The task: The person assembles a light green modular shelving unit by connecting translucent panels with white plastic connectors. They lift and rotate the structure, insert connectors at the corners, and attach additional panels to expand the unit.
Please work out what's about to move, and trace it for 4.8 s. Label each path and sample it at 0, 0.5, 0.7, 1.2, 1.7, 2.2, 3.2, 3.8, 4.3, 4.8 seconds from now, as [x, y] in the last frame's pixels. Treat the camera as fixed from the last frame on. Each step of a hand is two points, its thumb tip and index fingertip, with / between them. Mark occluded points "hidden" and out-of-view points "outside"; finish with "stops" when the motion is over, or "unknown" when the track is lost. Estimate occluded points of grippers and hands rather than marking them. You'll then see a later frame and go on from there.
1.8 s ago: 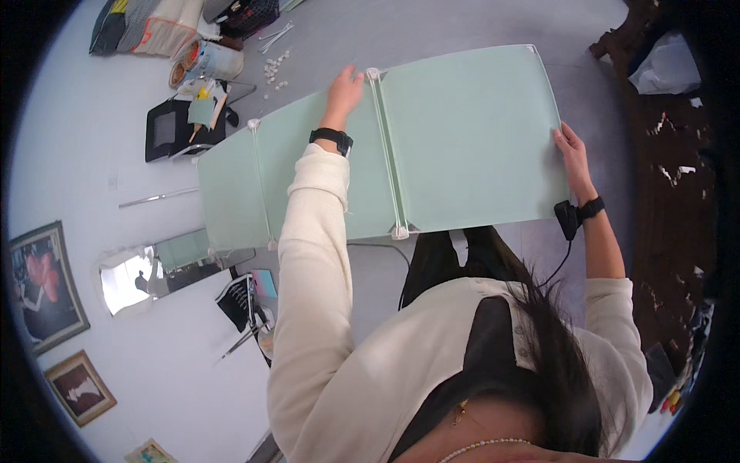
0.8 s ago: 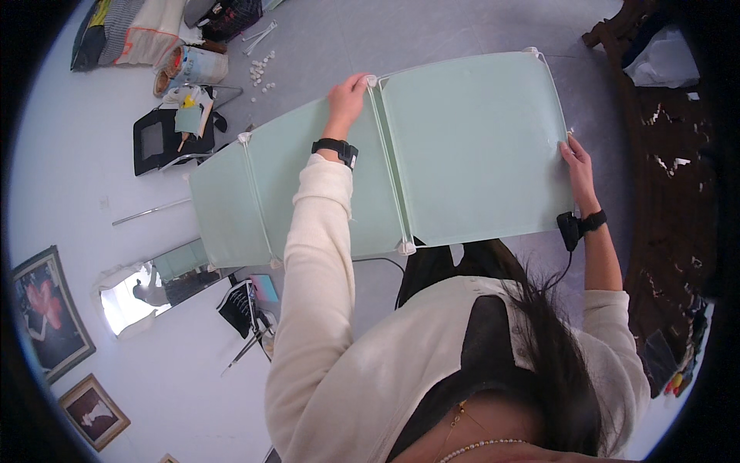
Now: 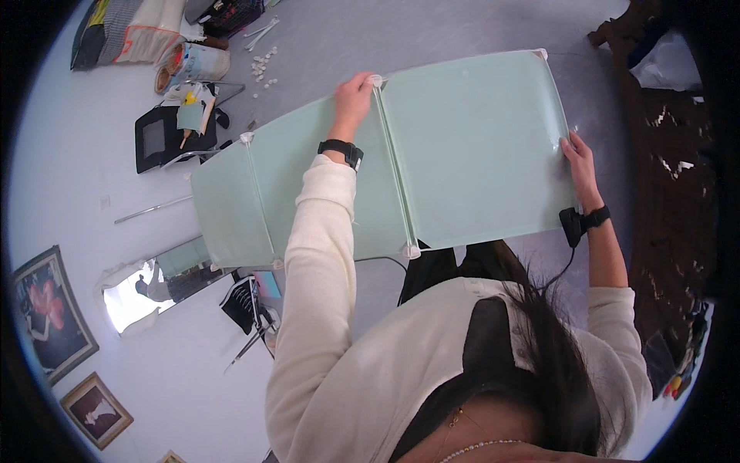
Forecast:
light green modular shelving unit: [376, 166] [376, 168] [370, 177] [376, 193] [391, 192] [373, 177] [380, 171] [430, 174] [396, 185] [388, 185]
left hand: [369, 79]/[372, 76] [371, 80]/[373, 77] [366, 83]/[366, 75] [405, 244]/[394, 216] [393, 240]/[384, 215] [403, 230]/[398, 215] [363, 82]/[363, 75] [372, 119]/[368, 110] [517, 245]/[520, 240] [518, 228]/[510, 217]
right hand: [564, 140]/[563, 130] [557, 139]/[555, 134] [562, 141]/[559, 136] [571, 162]/[568, 154] [565, 170]/[567, 160] [557, 167]/[555, 162] [558, 160]/[559, 164] [568, 169]/[559, 174] [554, 84]/[545, 79] [512, 61]/[500, 49]

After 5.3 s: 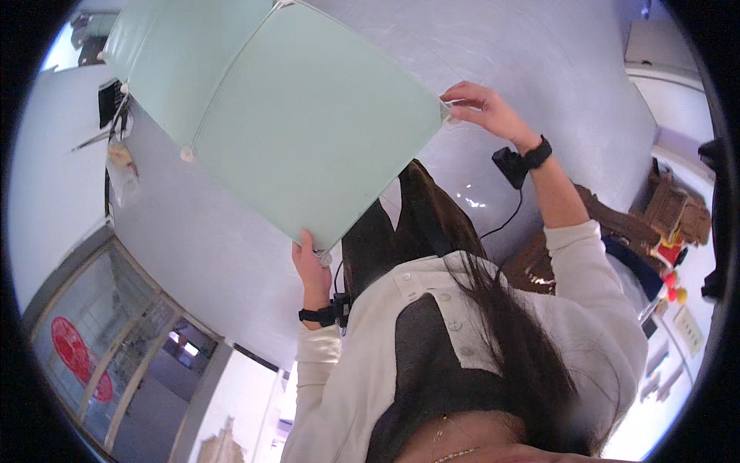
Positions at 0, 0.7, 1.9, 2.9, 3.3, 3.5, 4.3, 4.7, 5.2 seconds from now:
light green modular shelving unit: [260, 98] [284, 119] [309, 133] [347, 157] [351, 162] [352, 164] [353, 157] [347, 155] [325, 153]
left hand: [304, 233]/[307, 222] [313, 248]/[305, 235] [437, 148]/[443, 143] [441, 137]/[434, 143] [441, 130]/[429, 141] [439, 128]/[426, 141] [442, 132]/[440, 151] [409, 194]/[414, 196] [318, 261]/[313, 254]
right hand: [454, 112]/[445, 101] [444, 110]/[444, 108] [452, 134]/[438, 113] [459, 137]/[442, 121] [461, 134]/[443, 116] [462, 135]/[441, 108] [469, 132]/[449, 114] [469, 129]/[450, 107] [445, 91]/[425, 74]

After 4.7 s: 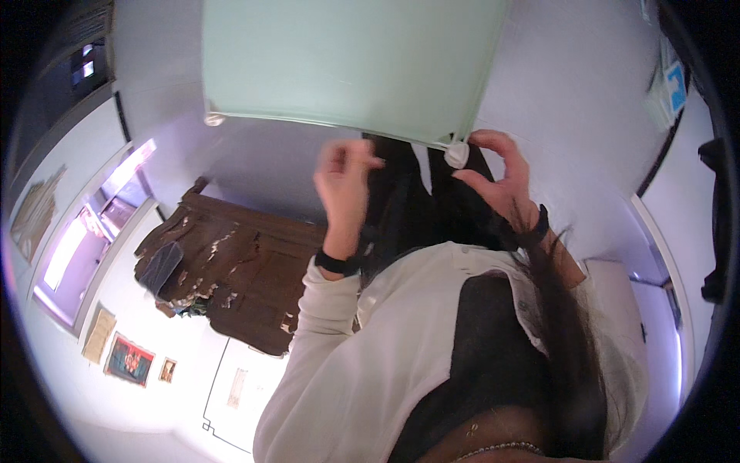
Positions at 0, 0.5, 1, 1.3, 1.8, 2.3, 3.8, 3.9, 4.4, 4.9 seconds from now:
light green modular shelving unit: [350, 58] [348, 29] [318, 21] [335, 30] [343, 2] outside outside outside outside outside
left hand: [352, 144]/[353, 150] [217, 104]/[221, 92] [236, 96]/[245, 91] [227, 92]/[249, 93] [207, 84]/[222, 55] [204, 77]/[224, 52] unknown
right hand: [464, 171]/[478, 140] [495, 129]/[505, 98] [298, 147]/[295, 129] [312, 126]/[312, 112] [531, 148]/[522, 110] [512, 109]/[501, 81] [511, 108]/[484, 85] [510, 106]/[484, 85] [502, 99]/[490, 87] [630, 45]/[624, 39]

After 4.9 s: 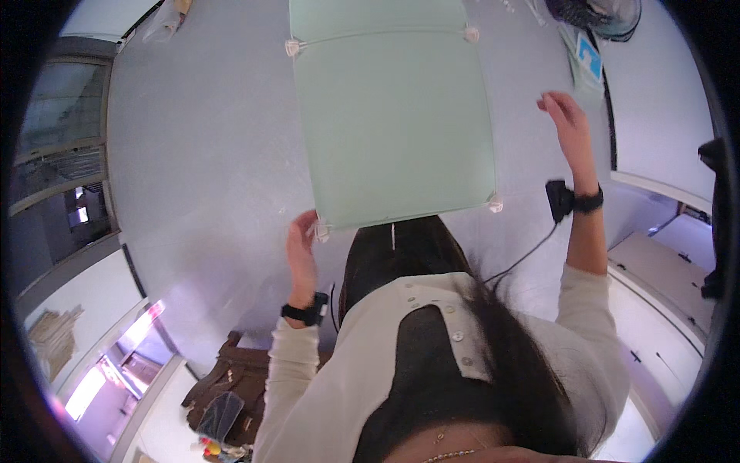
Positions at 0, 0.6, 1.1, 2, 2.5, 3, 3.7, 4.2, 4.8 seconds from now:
light green modular shelving unit: [393, 98] [388, 101] [387, 109] [394, 129] [397, 143] [391, 144] [394, 139] [381, 83] [364, 28]
left hand: [286, 222]/[307, 210] [294, 224]/[323, 212] [302, 212]/[335, 211] [304, 187]/[321, 182] [299, 182]/[313, 177] [296, 191]/[315, 187] [286, 204]/[311, 191] [331, 199]/[318, 186] [297, 186]/[308, 186]
right hand: [546, 99]/[541, 93] [472, 27]/[465, 5] [475, 10]/[477, 19] [525, 122]/[508, 124] [513, 152]/[487, 143] [500, 162]/[487, 158] [515, 163]/[507, 155] [416, 209]/[414, 204] [349, 193]/[354, 177]

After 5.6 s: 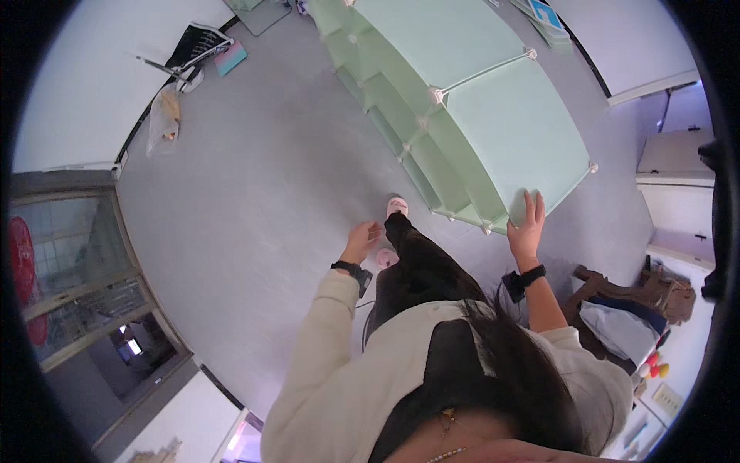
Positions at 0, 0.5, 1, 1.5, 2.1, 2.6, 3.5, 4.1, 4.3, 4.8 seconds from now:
light green modular shelving unit: [451, 104] [451, 111] [458, 103] [447, 101] [439, 94] [448, 109] [412, 135] [415, 131] [413, 125] [399, 145]
left hand: [371, 220]/[377, 223] [372, 140]/[374, 142] [371, 86]/[366, 83] [368, 79]/[366, 78] [371, 94]/[359, 86] [422, 233]/[424, 245] [398, 221]/[395, 219] [387, 225]/[384, 224] [360, 222]/[358, 222] [295, 193]/[275, 192]
right hand: [513, 222]/[527, 190] [520, 240]/[547, 223] [536, 264]/[563, 250] [564, 260]/[579, 251] [572, 234]/[578, 218] [565, 222]/[566, 213] [495, 235]/[494, 236] [484, 235]/[489, 237] [484, 225]/[491, 223] [461, 234]/[476, 231]

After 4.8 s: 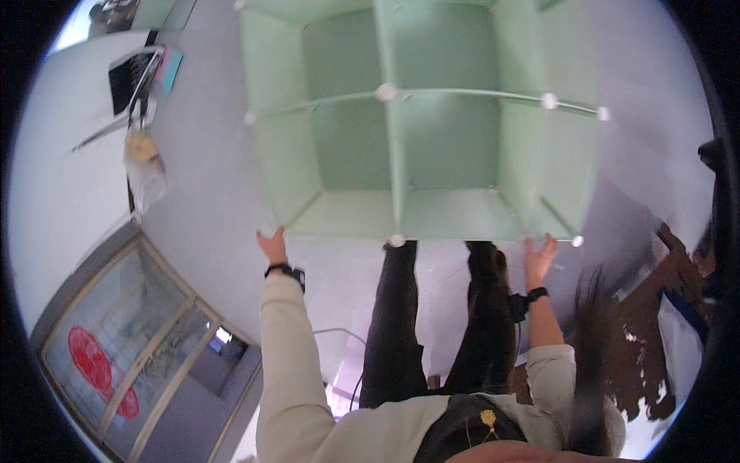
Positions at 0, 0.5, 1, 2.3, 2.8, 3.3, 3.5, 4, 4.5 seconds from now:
light green modular shelving unit: [410, 104] [417, 96] [418, 53] [634, 61] [634, 77] stops
left hand: [281, 226]/[259, 230] [294, 223]/[294, 226] [236, 223]/[237, 232] [436, 424]/[339, 445] outside [666, 319]/[661, 300] [573, 220]/[563, 210] [436, 200]/[419, 206] outside
right hand: [529, 239]/[549, 232] [530, 231]/[544, 230] [524, 233]/[535, 228] [595, 269]/[589, 265] [690, 346]/[688, 341] unknown

